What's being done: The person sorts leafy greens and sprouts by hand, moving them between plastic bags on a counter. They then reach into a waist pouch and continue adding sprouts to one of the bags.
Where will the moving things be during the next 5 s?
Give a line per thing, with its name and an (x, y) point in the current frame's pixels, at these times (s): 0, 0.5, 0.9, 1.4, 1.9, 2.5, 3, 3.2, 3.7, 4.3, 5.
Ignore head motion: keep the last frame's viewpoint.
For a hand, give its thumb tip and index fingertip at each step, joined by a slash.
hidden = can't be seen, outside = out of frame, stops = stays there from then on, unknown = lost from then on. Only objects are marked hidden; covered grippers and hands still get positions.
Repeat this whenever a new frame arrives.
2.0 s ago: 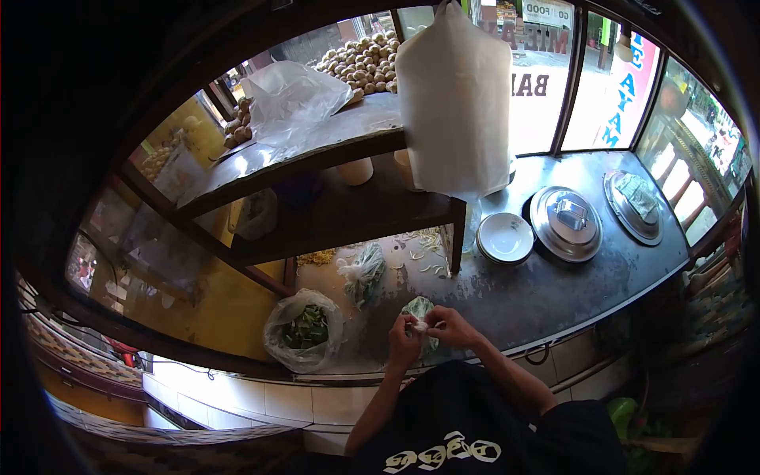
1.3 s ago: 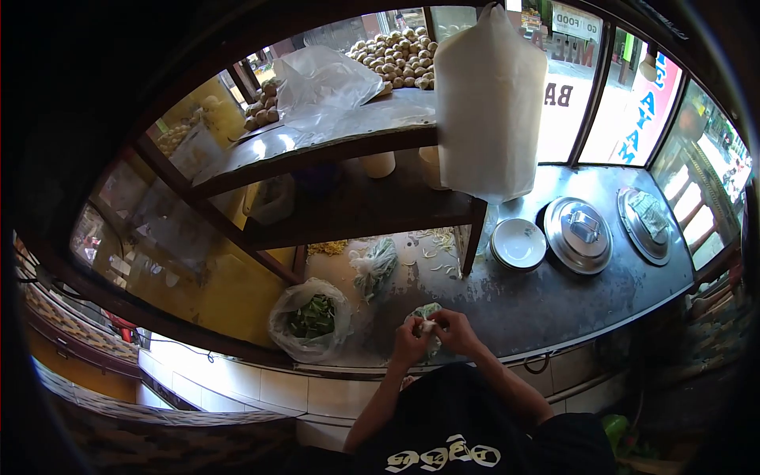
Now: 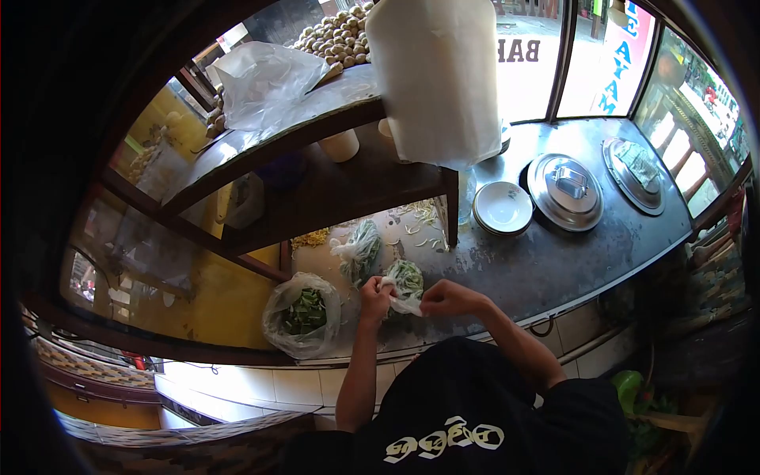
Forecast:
clear plastic bag of greens and sprouts: (404, 287) (406, 296) (406, 286) (403, 284) (410, 288) (411, 305) (425, 304) (420, 304) (413, 304) (417, 313) (420, 313)
left hand: (388, 282)/(387, 282) (362, 268)/(355, 260) (386, 283)/(388, 287) (370, 263)/(377, 259) (415, 310)/(406, 305) (353, 310)/(360, 310) (414, 324)/(396, 320) (392, 304)/(395, 310) (365, 297)/(370, 302) (399, 312)/(395, 298) (383, 318)/(377, 315)
right hand: (425, 304)/(423, 305) (408, 276)/(410, 278) (419, 272)/(425, 278) (418, 267)/(431, 274) (423, 302)/(428, 303) (431, 298)/(425, 289) (460, 277)/(450, 282) (438, 299)/(437, 299) (448, 283)/(444, 284) (424, 299)/(428, 271) (440, 279)/(438, 283)

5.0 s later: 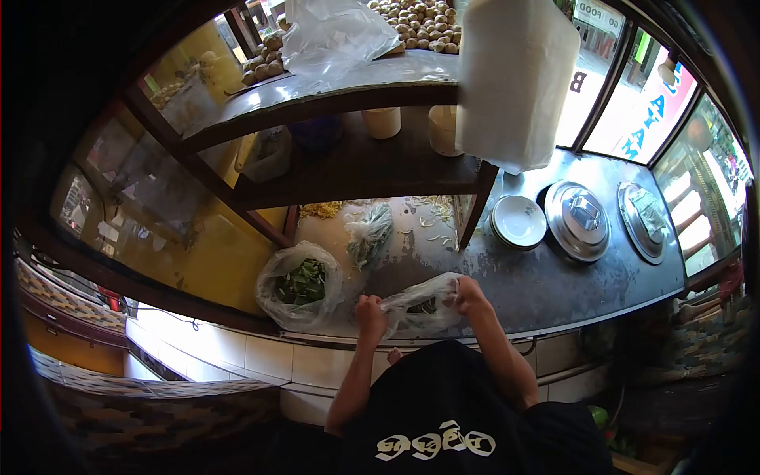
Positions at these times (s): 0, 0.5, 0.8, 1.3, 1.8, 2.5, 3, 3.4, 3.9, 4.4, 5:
clear plastic bag of greens and sprouts: (422, 306) (425, 308) (416, 296) (408, 282) (406, 288) (412, 297) (412, 300) (409, 298) (415, 297) (397, 290) (401, 298)
handful of leafy greens: hidden hidden hidden hidden hidden hidden hidden hidden hidden (402, 276) (297, 267)
left hand: (382, 304)/(377, 300) (395, 313)/(390, 314) (380, 291)/(384, 306) (383, 300)/(381, 302) (381, 305)/(378, 297) (367, 299)/(363, 299) (386, 314)/(376, 304) (374, 313)/(368, 303) (367, 307)/(372, 300) (365, 286)/(366, 285) (380, 363)/(381, 351)
right hand: (449, 276)/(446, 280) (457, 295)/(459, 291) (444, 274)/(445, 277) (404, 287)/(399, 278) (396, 313)/(393, 304) (426, 292)/(421, 279) (411, 309)/(409, 295) (405, 301)/(396, 287) (396, 307)/(396, 295) (406, 271)/(401, 259) (298, 266)/(299, 257)

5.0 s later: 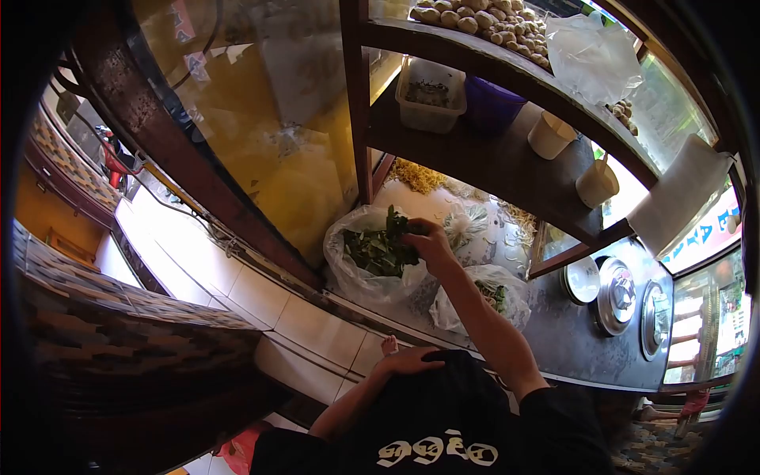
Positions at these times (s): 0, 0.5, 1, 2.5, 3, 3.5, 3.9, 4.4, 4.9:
left hand: (444, 365)/(438, 351) (435, 359)/(432, 354) (439, 354)/(429, 351) (450, 413)/(452, 412) (458, 418)/(456, 398) (463, 411)/(456, 392) (456, 412)/(451, 397) (487, 413)/(490, 392) (483, 438)/(487, 430)
right hand: (402, 234)/(403, 225) (410, 238)/(408, 229) (495, 304)/(492, 303) (507, 319)/(506, 308) (505, 393)/(498, 376) (511, 409)/(498, 379) (507, 409)/(494, 381) (506, 405)/(497, 373) (510, 390)/(508, 356)

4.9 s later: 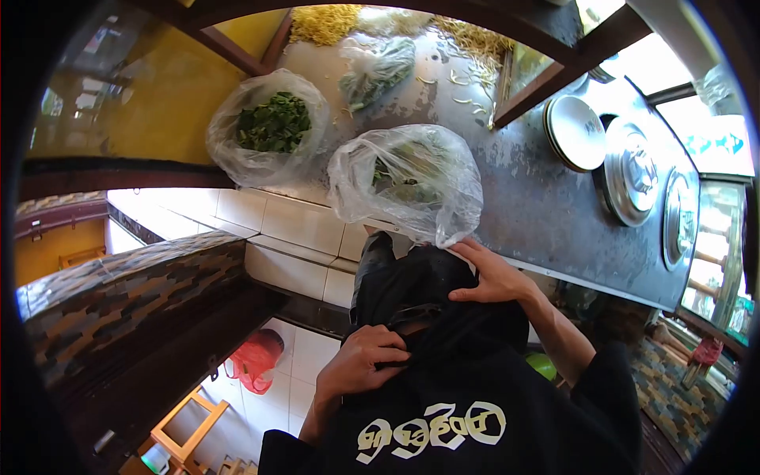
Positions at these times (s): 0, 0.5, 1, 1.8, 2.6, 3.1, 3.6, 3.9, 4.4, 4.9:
clear plastic bag of greens and sprouts: (407, 180) (407, 180) (407, 180) (407, 180) (407, 180) (407, 180) (407, 180) (407, 180) (407, 180) (420, 163)
left hand: (400, 367)/(404, 358) (390, 353)/(391, 343) (364, 304)/(360, 295) (391, 257)/(404, 254) (397, 259)/(406, 251) (411, 295)/(412, 292) (410, 321)/(418, 293) (416, 314)/(425, 287) (434, 251)/(436, 243) (376, 172)/(362, 151)
right hand: (453, 295)/(451, 242) (435, 291)/(431, 246) (421, 291)/(415, 245) (432, 302)/(430, 275) (430, 312)/(424, 278) (440, 332)/(434, 297) (427, 331)/(413, 317) (433, 322)/(416, 315) (479, 252)/(473, 240) (447, 141)/(442, 121)

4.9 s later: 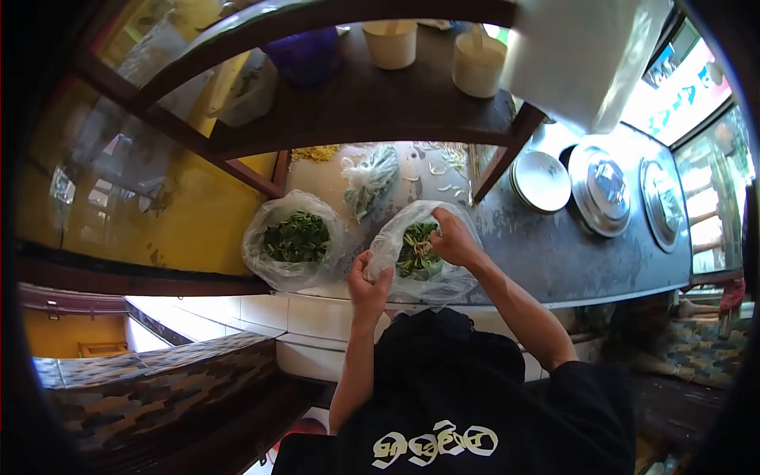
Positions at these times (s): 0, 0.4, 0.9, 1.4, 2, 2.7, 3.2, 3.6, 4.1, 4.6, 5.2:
handful of leafy greens: hidden hidden hidden hidden hidden hidden hidden hidden hidden (400, 244) (289, 239)
left hand: (389, 267)/(374, 253) (385, 276)/(379, 267) (370, 271)/(366, 265) (368, 258)/(363, 254) (369, 254)/(363, 252) (381, 244)/(375, 240) (384, 250)/(380, 244) (371, 249)/(368, 242) (369, 251)/(363, 244) (361, 246)/(358, 241) (368, 253)/(362, 254)
right hand: (436, 230)/(429, 215) (426, 270)/(432, 246) (434, 251)/(426, 236) (435, 250)/(423, 236) (328, 230)/(318, 222) (431, 232)/(423, 221) (433, 239)/(422, 229) (426, 225)/(418, 219) (397, 244)/(396, 236) (411, 238)/(407, 229) (298, 234)/(294, 224)

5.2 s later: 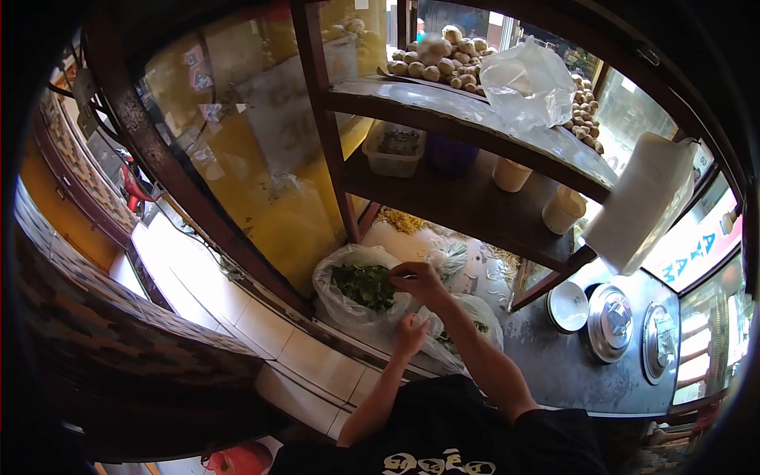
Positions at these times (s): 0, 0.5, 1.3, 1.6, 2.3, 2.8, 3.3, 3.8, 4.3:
clear plastic bag of greens and sprouts: (463, 332) (462, 334) (475, 335) (476, 337) (474, 334) (471, 331) (472, 336) (474, 341) (477, 340)
left hand: (426, 321)/(418, 320) (429, 322)/(422, 321) (449, 314)/(448, 309) (452, 318)/(450, 312) (445, 314)/(442, 310) (433, 316)/(428, 319) (445, 326)/(442, 317) (446, 324)/(447, 316) (448, 320)/(449, 312)
right hand: (394, 283)/(391, 273) (382, 274)/(377, 250) (485, 326)/(480, 315) (480, 326)/(475, 313) (480, 319)/(476, 312) (399, 283)/(396, 266) (483, 332)/(473, 325) (477, 333)/(471, 321) (481, 328)/(477, 315)

